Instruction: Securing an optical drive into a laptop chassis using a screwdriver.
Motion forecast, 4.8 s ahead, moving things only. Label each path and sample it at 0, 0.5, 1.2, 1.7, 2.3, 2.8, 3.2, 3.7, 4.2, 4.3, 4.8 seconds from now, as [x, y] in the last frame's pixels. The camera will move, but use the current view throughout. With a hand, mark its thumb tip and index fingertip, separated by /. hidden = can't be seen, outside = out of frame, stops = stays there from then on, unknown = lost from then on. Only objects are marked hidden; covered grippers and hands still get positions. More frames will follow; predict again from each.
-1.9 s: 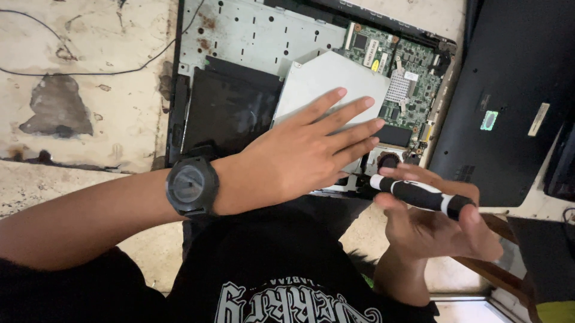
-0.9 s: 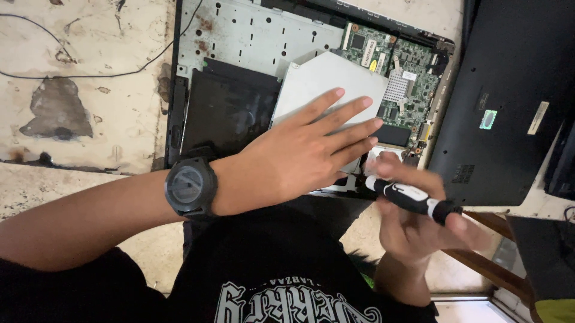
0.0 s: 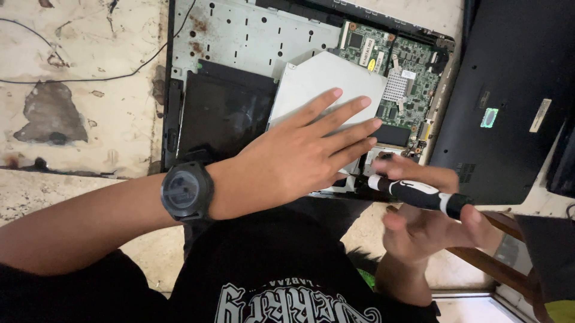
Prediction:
silver optical drive: [324, 99] [324, 99] [324, 99] [324, 99] [324, 99] [324, 99] [334, 121] [320, 115] [360, 48] [369, 44] [430, 88]
black and white screwdriver: [415, 195] [407, 199] [412, 197] [404, 196] [402, 199] [430, 218] [381, 265] [361, 222] [349, 214] [345, 210] [339, 198]
left hand: [346, 175]/[376, 141] [344, 177]/[376, 141] [342, 179]/[377, 141] [347, 177]/[382, 140] [350, 180]/[382, 141] [353, 195]/[393, 155] [368, 177]/[399, 119] [378, 128]/[360, 61] outside outside [429, 111]/[501, 90]
right hand: [376, 202]/[465, 220] [373, 201]/[454, 227] [380, 189]/[460, 218] [400, 197]/[392, 189] [377, 190]/[391, 191] [427, 227]/[420, 220] [385, 279]/[378, 246] [365, 223]/[351, 188] [349, 205]/[341, 180] [347, 205]/[339, 184] [349, 198]/[341, 176]

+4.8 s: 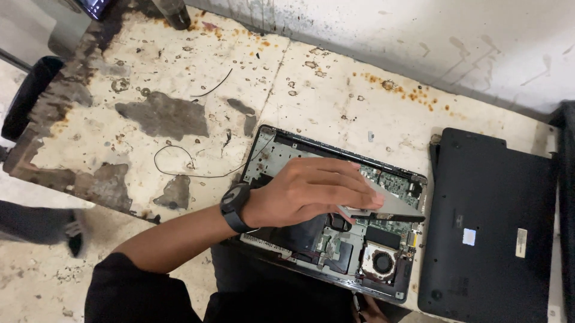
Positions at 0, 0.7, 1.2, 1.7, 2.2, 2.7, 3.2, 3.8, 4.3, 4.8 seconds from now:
silver optical drive: [382, 203] [369, 190] [350, 167] [350, 167] [360, 190] [363, 221] [359, 225] [457, 141] [454, 139] [360, 146]
black and white screwdriver: [358, 310] [361, 316] [363, 322] [384, 270] [423, 176] [425, 193] [416, 192] [507, 112] [515, 108] [450, 103]
left hand: [357, 208]/[374, 200] [363, 204]/[374, 195] [326, 128]/[309, 150] [323, 133]/[336, 116] [348, 166]/[352, 154] [365, 218]/[377, 188] [365, 205]/[369, 194] [313, 100]/[323, 106] [331, 120]/[338, 126] [335, 150]/[345, 131]
right hand: [368, 312]/[362, 286] [363, 313]/[357, 287] outside/[350, 297] outside [422, 191]/[409, 196] [394, 211]/[416, 229] [391, 216]/[404, 231] [494, 113]/[495, 140] [489, 111]/[511, 140] [421, 131]/[401, 115]

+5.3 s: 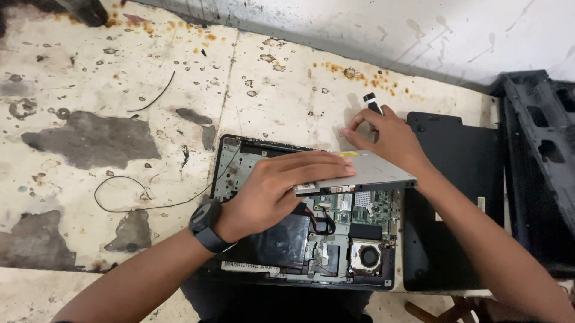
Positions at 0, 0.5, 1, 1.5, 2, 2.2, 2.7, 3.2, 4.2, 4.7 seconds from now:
silver optical drive: [364, 173] [365, 178] [340, 199] [349, 226] [353, 190] [363, 223] [362, 241] [360, 241] [366, 234] [370, 234]
black and white screwdriver: [373, 108] [369, 107] [423, 116] [392, 175] [391, 166] [382, 188] [408, 207] [400, 221] [400, 221] [411, 215]
small metal bracket: hidden hidden hidden [375, 193] [381, 176] [362, 195] [369, 237] [364, 246] [365, 241] [370, 243]
left hand: [300, 182]/[349, 174] [303, 185]/[352, 178] [327, 185]/[323, 120] [341, 231]/[350, 199] [335, 202]/[346, 180] [341, 227]/[351, 214] [350, 248]/[369, 234] [350, 248]/[362, 238] [354, 249]/[364, 239] [356, 250]/[368, 240]
right hand: [346, 137]/[355, 136] [345, 132]/[351, 133] [393, 122]/[395, 126] [380, 198]/[380, 203] [385, 173]/[385, 178] [369, 197]/[366, 202] [398, 252]/[379, 235] [393, 260]/[372, 239] [384, 257]/[374, 237] [393, 256]/[375, 237]

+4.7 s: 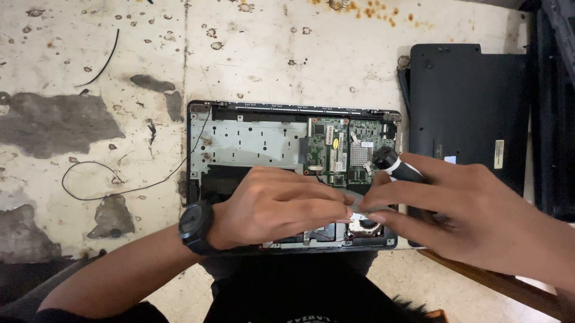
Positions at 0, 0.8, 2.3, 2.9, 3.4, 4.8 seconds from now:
silver optical drive: [354, 204] [352, 202] [353, 203] [353, 202] [354, 203] [369, 209]
black and white screwdriver: [406, 175] [397, 176] [398, 174] [399, 172] [398, 169] [447, 97]
right hand: [385, 223]/[364, 205] [377, 224]/[356, 213] [377, 217]/[356, 208] [377, 217]/[356, 206] [378, 217]/[358, 207] [439, 107]/[415, 62]

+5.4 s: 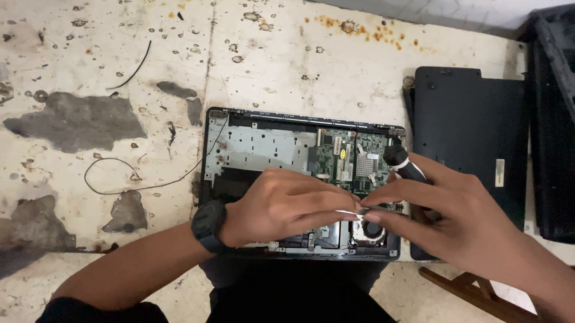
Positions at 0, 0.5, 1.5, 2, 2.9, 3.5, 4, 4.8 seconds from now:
silver optical drive: [355, 210] [353, 207] [324, 231] [368, 201] [368, 203] [369, 196] stops
black and white screwdriver: [411, 174] [440, 174] [392, 192] [436, 193] [417, 188] [419, 180] [411, 178] [415, 178]
left hand: [349, 220]/[358, 204] [343, 211]/[349, 196] [363, 219]/[376, 174] [373, 271]/[405, 196] [350, 226]/[374, 216] [351, 226]/[368, 214] stops
right hand: [380, 220]/[362, 204] [421, 188]/[415, 189] [368, 217]/[365, 222] [433, 205]/[390, 203] [386, 229]/[381, 219] [396, 221]/[376, 212] stops

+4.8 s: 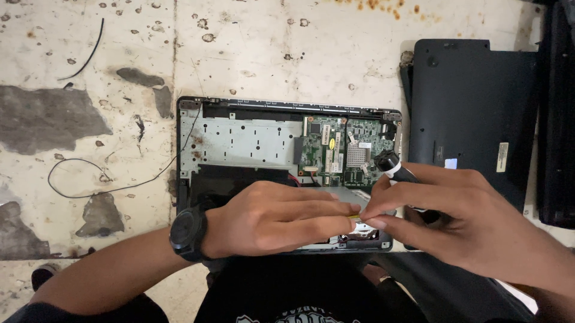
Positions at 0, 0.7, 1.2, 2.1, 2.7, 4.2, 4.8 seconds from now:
silver optical drive: [350, 202] [355, 215] [354, 210] [325, 173] [319, 173] [311, 179] [312, 176]
black and white screwdriver: [404, 179] [355, 2] [312, 5] [529, 52] [426, 96] [419, 175] [437, 166]
left hand: [332, 234]/[351, 223] [324, 214]/[347, 221] [324, 208]/[347, 217] [326, 172]/[327, 143] [324, 162]/[330, 136] [320, 169]/[322, 161] [326, 184]/[327, 157]
right hand: [381, 228]/[361, 217] [339, 20]/outside [300, 19]/outside [536, 44]/outside [414, 101]/[477, 56] [377, 188]/[384, 169] [375, 198]/[546, 136]

